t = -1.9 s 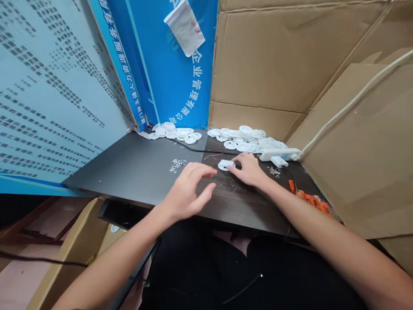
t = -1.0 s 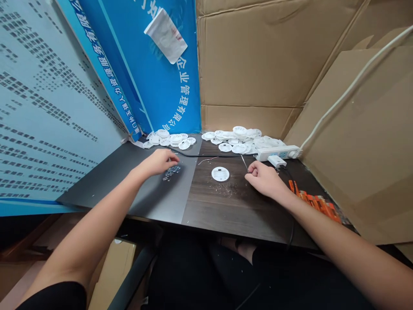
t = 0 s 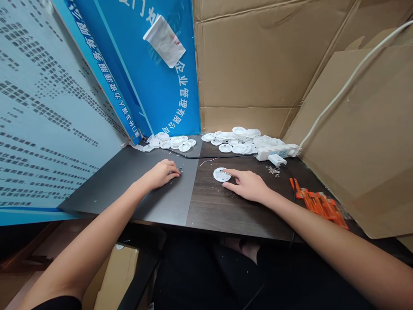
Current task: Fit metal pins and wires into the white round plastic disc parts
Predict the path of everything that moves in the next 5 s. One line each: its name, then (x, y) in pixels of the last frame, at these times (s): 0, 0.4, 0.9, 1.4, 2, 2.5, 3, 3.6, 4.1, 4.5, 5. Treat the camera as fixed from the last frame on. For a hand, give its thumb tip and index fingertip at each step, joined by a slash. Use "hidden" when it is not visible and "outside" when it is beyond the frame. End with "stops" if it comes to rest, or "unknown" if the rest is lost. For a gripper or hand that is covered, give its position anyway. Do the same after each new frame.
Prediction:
left hand: (180, 174)/(180, 176) (178, 169)/(178, 171) (204, 167)/(205, 168) (219, 168)/(219, 168) (221, 167)/(224, 168) (222, 172)/(225, 168) (223, 171)/(229, 160) (224, 171)/(224, 172) stops

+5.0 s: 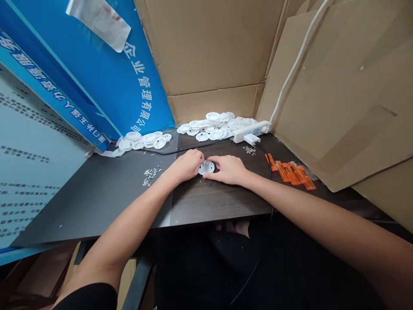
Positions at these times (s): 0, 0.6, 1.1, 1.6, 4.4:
left hand: (200, 161)/(201, 161) (200, 161)/(200, 163) (199, 163)/(203, 164) (203, 178)/(203, 162) unknown

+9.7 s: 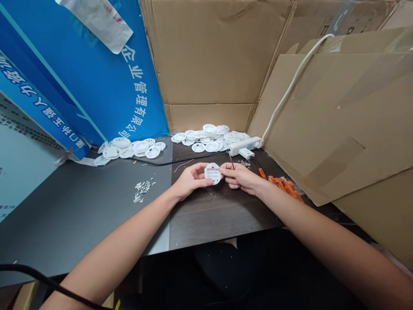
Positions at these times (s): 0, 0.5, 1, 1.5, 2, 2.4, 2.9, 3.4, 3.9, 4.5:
white round plastic disc: (213, 173) (213, 175) (215, 177) (216, 176) (215, 179) (215, 178) (215, 179) (214, 182) (214, 180) (213, 184)
thin metal screwdriver: (232, 164) (220, 173) (219, 173) (221, 174) (228, 164) (229, 163) (229, 165) (225, 166) (225, 168) (220, 175)
left hand: (215, 183)/(214, 166) (217, 183)/(215, 168) (220, 188)/(217, 171) (221, 187)/(217, 171) (215, 188)/(217, 173) (213, 186)/(217, 172) (212, 187)/(217, 174) (214, 193)/(219, 170) (219, 196)/(216, 170) (213, 194)/(216, 175)
right hand: (218, 170)/(222, 173) (224, 174)/(216, 172) (226, 177)/(219, 176) (224, 177)/(221, 178) (220, 175)/(221, 176) (221, 173)/(222, 176) (220, 174)/(221, 176) (217, 174)/(220, 177) (220, 177)/(218, 174) (220, 178)/(215, 172)

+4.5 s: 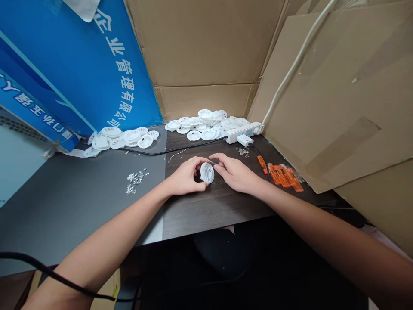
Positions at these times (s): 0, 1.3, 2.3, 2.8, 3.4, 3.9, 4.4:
thin metal screwdriver: (215, 164) (217, 166) (226, 162) (231, 160) (227, 161) (216, 167) (209, 170)
left hand: (207, 184)/(210, 164) (214, 191)/(212, 169) (216, 191)/(212, 173) (215, 192)/(214, 165) (215, 196)/(218, 172) (212, 191)/(212, 177) (211, 193)/(209, 183)
right hand: (215, 167)/(209, 160) (216, 167)/(212, 166) (218, 180)/(211, 176) (213, 170)/(213, 170) (211, 172)/(215, 172) (219, 169)/(214, 169) (222, 175)/(208, 169)

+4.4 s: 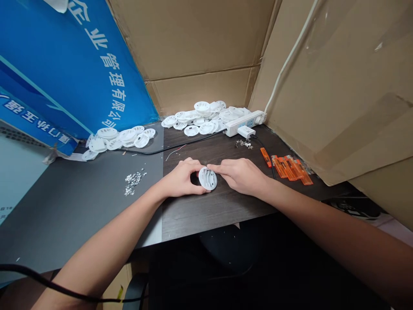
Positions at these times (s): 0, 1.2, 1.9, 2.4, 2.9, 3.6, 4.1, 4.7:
thin metal screwdriver: (208, 167) (213, 172) (208, 170) (211, 169) (211, 170) (213, 171) (215, 174) (215, 174)
right hand: (222, 172)/(206, 166) (215, 173)/(203, 170) (213, 173)/(206, 176) (216, 169)/(210, 176) (216, 170)/(207, 177) (218, 172)/(208, 173) stops

